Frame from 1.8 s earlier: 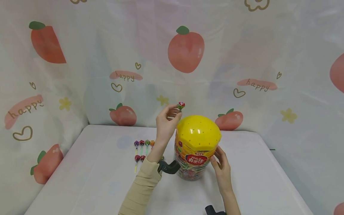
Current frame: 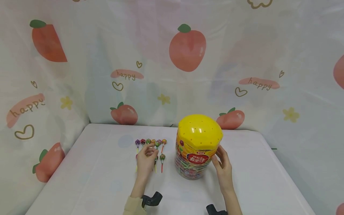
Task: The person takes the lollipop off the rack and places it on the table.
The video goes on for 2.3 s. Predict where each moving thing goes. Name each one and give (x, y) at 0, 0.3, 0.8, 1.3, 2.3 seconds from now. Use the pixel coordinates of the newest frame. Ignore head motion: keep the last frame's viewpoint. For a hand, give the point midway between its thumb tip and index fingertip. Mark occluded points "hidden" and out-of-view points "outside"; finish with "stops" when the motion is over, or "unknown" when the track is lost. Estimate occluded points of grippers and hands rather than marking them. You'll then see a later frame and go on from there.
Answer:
green and red lollipop: (157, 145) (151, 147) (139, 150) (134, 153) (132, 157)
left hand: (163, 147) (157, 149) (144, 152) (139, 154) (136, 157)

